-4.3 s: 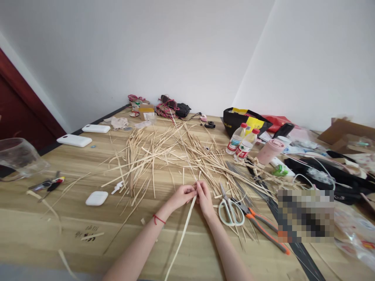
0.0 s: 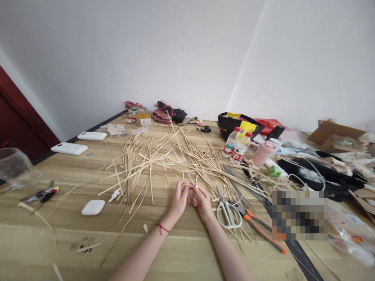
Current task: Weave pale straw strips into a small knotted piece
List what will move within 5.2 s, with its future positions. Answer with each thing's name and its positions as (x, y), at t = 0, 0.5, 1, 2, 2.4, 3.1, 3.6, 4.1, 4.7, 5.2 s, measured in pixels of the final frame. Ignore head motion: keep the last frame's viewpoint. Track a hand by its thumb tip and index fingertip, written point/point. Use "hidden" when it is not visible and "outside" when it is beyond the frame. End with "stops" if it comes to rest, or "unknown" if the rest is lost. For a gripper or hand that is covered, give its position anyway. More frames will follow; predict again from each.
left hand: (189, 186)/(189, 186) (191, 187)/(193, 188) (190, 186)/(190, 187) (193, 188)/(193, 189) (190, 187)/(192, 188) (189, 186)/(189, 187) (196, 191)/(196, 191) (191, 185)/(194, 187) (187, 183)/(189, 187) (188, 183)/(191, 189)
right hand: (196, 188)/(192, 188) (192, 190)/(191, 182) (196, 189)/(192, 183) (199, 189)/(195, 181) (193, 193)/(190, 184) (194, 191)/(194, 188) (208, 186)/(198, 189) (205, 187)/(195, 190) (205, 185)/(192, 188) (194, 190)/(193, 190)

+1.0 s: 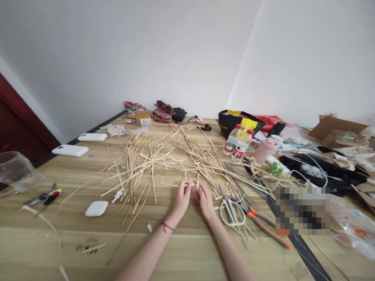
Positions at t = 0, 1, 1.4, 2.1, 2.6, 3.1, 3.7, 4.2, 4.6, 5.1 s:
pale straw strip with a knot: (194, 184) (198, 185) (193, 184) (193, 185) (200, 189) (197, 189) (193, 189) (193, 186) (199, 189) (196, 188)
left hand: (192, 185)/(192, 185) (195, 187)/(195, 187) (193, 185)/(194, 187) (191, 185)/(191, 185) (199, 190)/(198, 189) (193, 184)/(196, 185) (189, 181)/(192, 186) (191, 182)/(193, 187) (193, 184)/(197, 185) (193, 185)/(195, 189)
right hand: (199, 187)/(194, 182) (201, 187)/(197, 180) (196, 191)/(192, 182) (197, 189)/(196, 186) (210, 184)/(200, 187) (208, 186)/(197, 188) (208, 183)/(194, 186) (197, 188)/(195, 188) (204, 185)/(201, 188) (200, 186)/(199, 189)

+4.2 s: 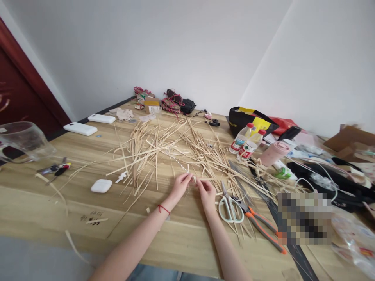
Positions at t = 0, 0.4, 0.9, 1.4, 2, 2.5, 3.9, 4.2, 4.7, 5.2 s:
left hand: (193, 175)/(195, 180) (196, 177)/(199, 179) (195, 177)/(196, 182) (196, 177)/(194, 185) (195, 177)/(197, 181) (193, 175)/(196, 177) (196, 177)/(197, 181) (200, 183)/(196, 181) stops
right hand: (199, 181)/(197, 181) (206, 179)/(203, 182) (202, 180)/(200, 182) (204, 179)/(203, 181) (200, 181)/(200, 181) (205, 179)/(205, 180) (203, 180)/(203, 183) (202, 181)/(202, 183) stops

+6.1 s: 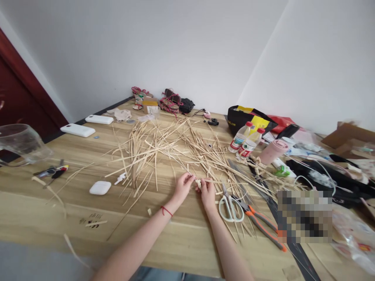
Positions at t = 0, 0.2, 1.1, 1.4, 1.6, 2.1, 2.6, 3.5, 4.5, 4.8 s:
left hand: (196, 177)/(195, 180) (196, 177)/(194, 180) (192, 174)/(192, 175) (190, 171)/(190, 173) (189, 171)/(190, 173) (191, 173)/(190, 177) (193, 174)/(192, 177) stops
right hand: (202, 179)/(201, 182) (202, 179)/(201, 182) (197, 183)/(199, 178) (199, 182)/(198, 178) (198, 181)/(195, 184) (195, 184)/(197, 179) (200, 182)/(199, 182) (194, 185)/(197, 181) stops

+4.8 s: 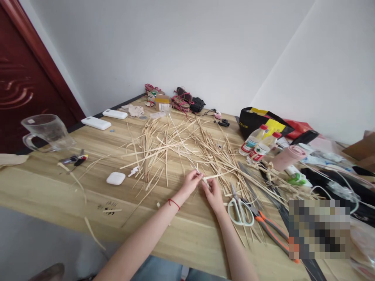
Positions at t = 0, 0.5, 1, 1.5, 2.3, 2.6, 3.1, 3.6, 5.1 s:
right hand: (204, 183)/(205, 182) (206, 182)/(204, 180) (210, 181)/(210, 181) (215, 180)/(214, 180) (215, 180)/(213, 181) (212, 181)/(210, 183) stops

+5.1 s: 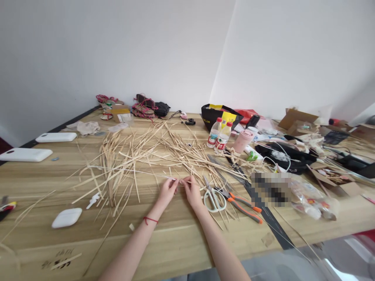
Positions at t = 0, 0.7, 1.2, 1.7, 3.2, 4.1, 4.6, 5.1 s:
left hand: (180, 180)/(179, 182) (185, 190)/(182, 181) (182, 183)/(180, 180) (182, 183)/(181, 179) (186, 189)/(186, 190) (181, 184)/(183, 186) (182, 184)/(183, 186) (177, 183)/(181, 183)
right hand: (184, 181)/(184, 183) (185, 189)/(183, 186) (185, 187)/(181, 178) (185, 184)/(182, 176) (188, 179)/(187, 185) (188, 177)/(188, 186) (183, 184)/(186, 192) (183, 185)/(187, 194)

